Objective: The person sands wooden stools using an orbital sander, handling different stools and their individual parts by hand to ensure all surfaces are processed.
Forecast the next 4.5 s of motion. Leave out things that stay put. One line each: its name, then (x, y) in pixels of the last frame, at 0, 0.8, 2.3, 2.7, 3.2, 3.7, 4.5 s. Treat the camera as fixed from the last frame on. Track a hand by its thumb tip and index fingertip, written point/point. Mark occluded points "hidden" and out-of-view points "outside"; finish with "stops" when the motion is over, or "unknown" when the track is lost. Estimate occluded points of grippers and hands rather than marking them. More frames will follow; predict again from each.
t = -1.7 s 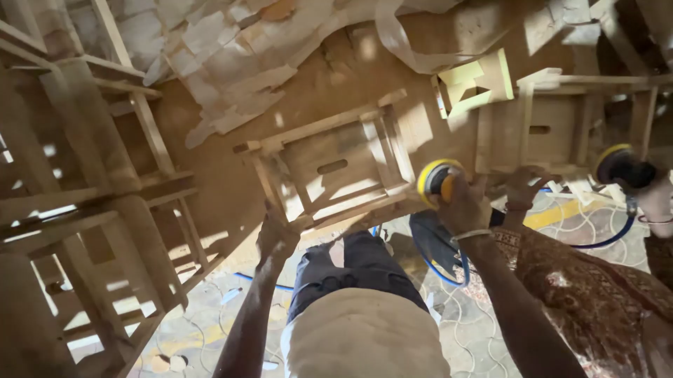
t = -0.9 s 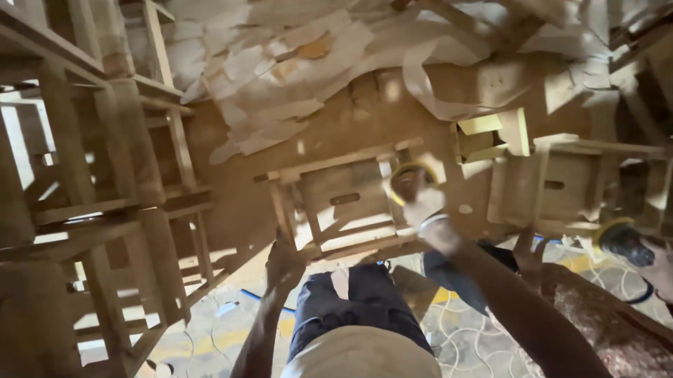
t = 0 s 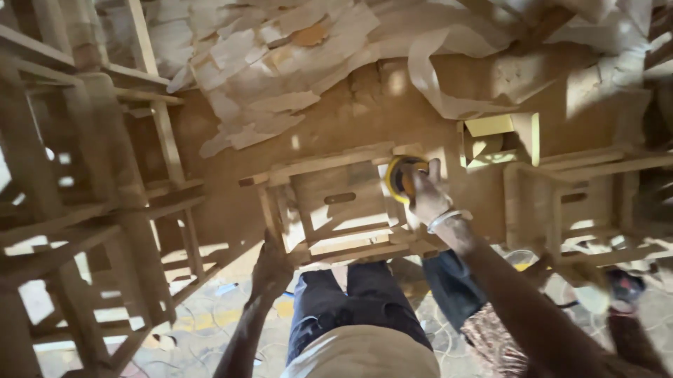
yellow orbital sander: (407, 178) (376, 170) (380, 190) (294, 164) (344, 147) (256, 175) (283, 201)
wooden stool with slotted seat: (340, 204) (338, 208) (342, 207) (343, 205) (326, 211) (343, 218) (361, 201)
left hand: (305, 249)/(270, 224) (305, 258)/(276, 236) (307, 250)/(268, 225) (302, 252)/(266, 225) (287, 247)/(264, 227) (308, 250)/(292, 243) (309, 267)/(307, 258)
right hand: (410, 189)/(405, 172) (372, 183)/(376, 156) (378, 200)/(391, 163) (297, 186)/(289, 155) (344, 159)/(348, 129) (261, 178)/(247, 160) (290, 209)/(281, 199)

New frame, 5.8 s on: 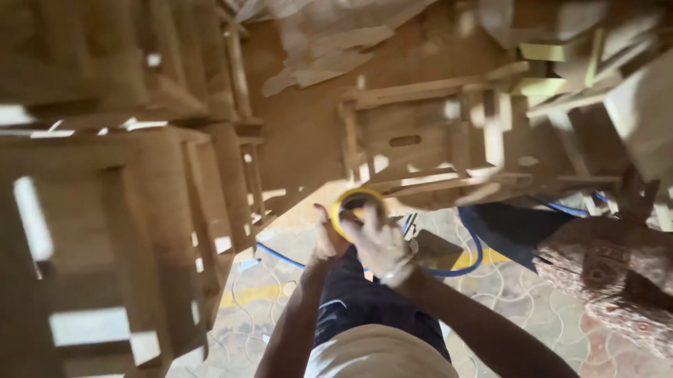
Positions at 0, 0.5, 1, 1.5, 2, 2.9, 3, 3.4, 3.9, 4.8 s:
yellow orbital sander: (359, 212) (462, 207) (458, 214) (411, 183) (381, 87) (476, 227) (462, 232) (480, 205) (422, 242) (459, 249)
wooden stool with slotted seat: (419, 145) (447, 159) (449, 158) (422, 143) (432, 137) (403, 168) (412, 175) (419, 174) (421, 170) (414, 189)
left hand: (311, 205)/(358, 195) (376, 194)/(366, 178) (385, 198)/(368, 173) (364, 190)/(344, 167) (370, 181)/(351, 157) (326, 156)/(330, 134) (344, 140)/(342, 123) (387, 110)/(385, 94) (394, 105)/(391, 94) (408, 115)/(400, 117)
right hand: (359, 228)/(344, 214) (456, 229)/(472, 200) (453, 233)/(456, 213) (412, 199)/(414, 170) (387, 104)/(392, 68) (469, 245)/(488, 223) (449, 243)/(468, 219) (465, 225)/(486, 213) (408, 255)/(422, 241) (450, 251)/(470, 250)

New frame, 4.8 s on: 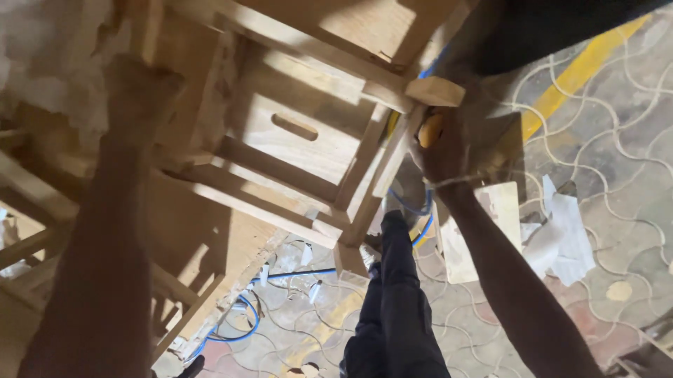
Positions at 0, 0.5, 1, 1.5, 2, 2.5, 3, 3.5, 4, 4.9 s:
yellow orbital sander: (421, 128) (423, 168) (393, 208) (423, 97) (412, 202) (422, 138) (362, 185) (381, 171) (338, 189) (340, 170)
wooden stool with slotted seat: (294, 128) (300, 136) (300, 135) (298, 138) (295, 147) (293, 146) (281, 155) (245, 154) (251, 159) (237, 152)
left hand: (175, 75)/(172, 86) (191, 93)/(188, 105) (190, 100)/(186, 111) (193, 103)/(188, 116) (184, 122)/(182, 131) (183, 118)/(181, 126) (166, 151)/(165, 155) (136, 191)/(137, 194) (198, 238)/(208, 252) (182, 225)/(188, 232)
right hand: (413, 140)/(433, 117) (404, 172)/(426, 159) (388, 212)/(408, 196) (426, 113)/(436, 97) (409, 190)/(406, 174) (409, 144)/(440, 125) (363, 199)/(377, 165) (375, 191)/(398, 153) (331, 202)/(344, 173) (334, 182)/(348, 146)

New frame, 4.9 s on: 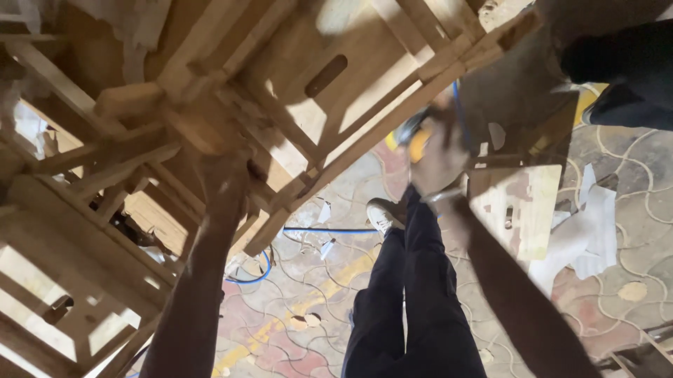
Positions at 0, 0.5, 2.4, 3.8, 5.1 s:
yellow orbital sander: (413, 136) (390, 208) (420, 153) (398, 222) (397, 212)
wooden stool with slotted seat: (316, 94) (357, 129) (321, 100) (311, 173) (312, 155)
left hand: (249, 155)/(254, 162) (293, 185)/(295, 195) (277, 154)/(268, 136) (256, 208)/(260, 218) (268, 212)/(255, 222)
right hand: (402, 146)/(431, 116) (388, 207)/(402, 195) (416, 169)/(426, 138) (400, 225)/(421, 211) (386, 218)/(430, 204)

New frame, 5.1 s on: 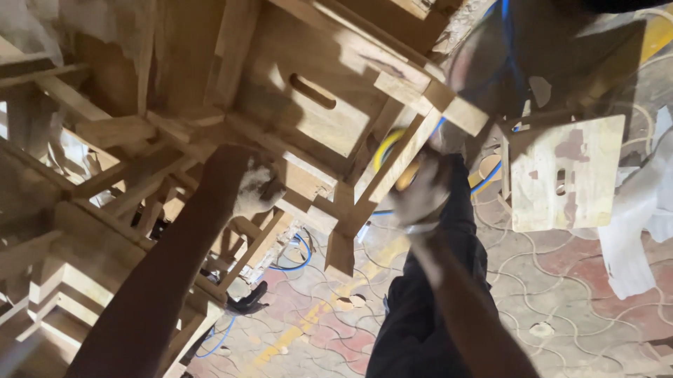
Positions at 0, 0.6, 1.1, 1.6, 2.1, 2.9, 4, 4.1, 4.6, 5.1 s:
yellow orbital sander: (395, 160) (389, 186) (373, 123) (411, 153) (399, 35) (447, 49) (379, 139) (366, 163) (432, 67) (413, 38)
wooden stool with slotted seat: (300, 110) (295, 119) (286, 113) (249, 89) (255, 55) (298, 63) (280, 68) (282, 67) (291, 55) (290, 49)
left hand: (263, 176)/(252, 187) (267, 178)/(255, 187) (266, 183)/(255, 193) (296, 157)/(291, 169) (243, 154)/(229, 160) (264, 173)/(251, 167) (267, 156)/(250, 159) (266, 158)/(251, 161) (269, 160)/(255, 156) (271, 161)/(256, 157)
right hand: (384, 168)/(431, 145) (381, 195)/(391, 169) (381, 146)/(396, 104) (398, 168)/(424, 137) (395, 58)/outside (435, 68)/(471, 26) (380, 152)/(387, 121) (361, 166)/(373, 145) (408, 84)/(447, 44) (404, 71)/(435, 21)

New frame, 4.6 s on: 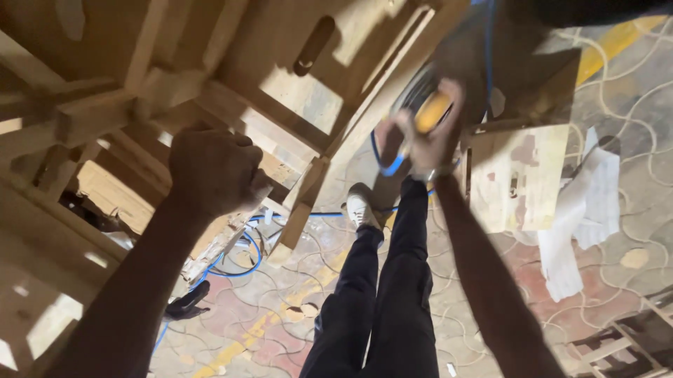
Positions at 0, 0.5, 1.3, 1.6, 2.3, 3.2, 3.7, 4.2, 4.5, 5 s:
yellow orbital sander: (425, 105) (414, 78) (518, 232) (538, 248) outside (161, 216) (185, 189) (212, 210) (123, 199) (75, 155)
wooden stool with slotted seat: (294, 79) (296, 73) (231, 101) (228, 118) (263, 16) (243, 26) (252, 39) (281, 25) (229, 45) (250, 49)
left hand: (261, 183)/(246, 177) (263, 184)/(247, 178) (160, 176)/(165, 172) (162, 178)/(160, 184) (230, 153)/(211, 132) (177, 186)/(215, 142) (175, 198)/(216, 149) (222, 181)/(227, 145) (153, 210)/(209, 163) (175, 209)/(214, 156)
right hand: (400, 117)/(441, 86) (401, 106)/(437, 66) (497, 235)/(551, 225) (524, 255)/(606, 249) outside (168, 230)/(135, 187) (212, 221)/(199, 195) (238, 237)/(217, 205) (138, 219)/(102, 182) (89, 183)/(36, 110)

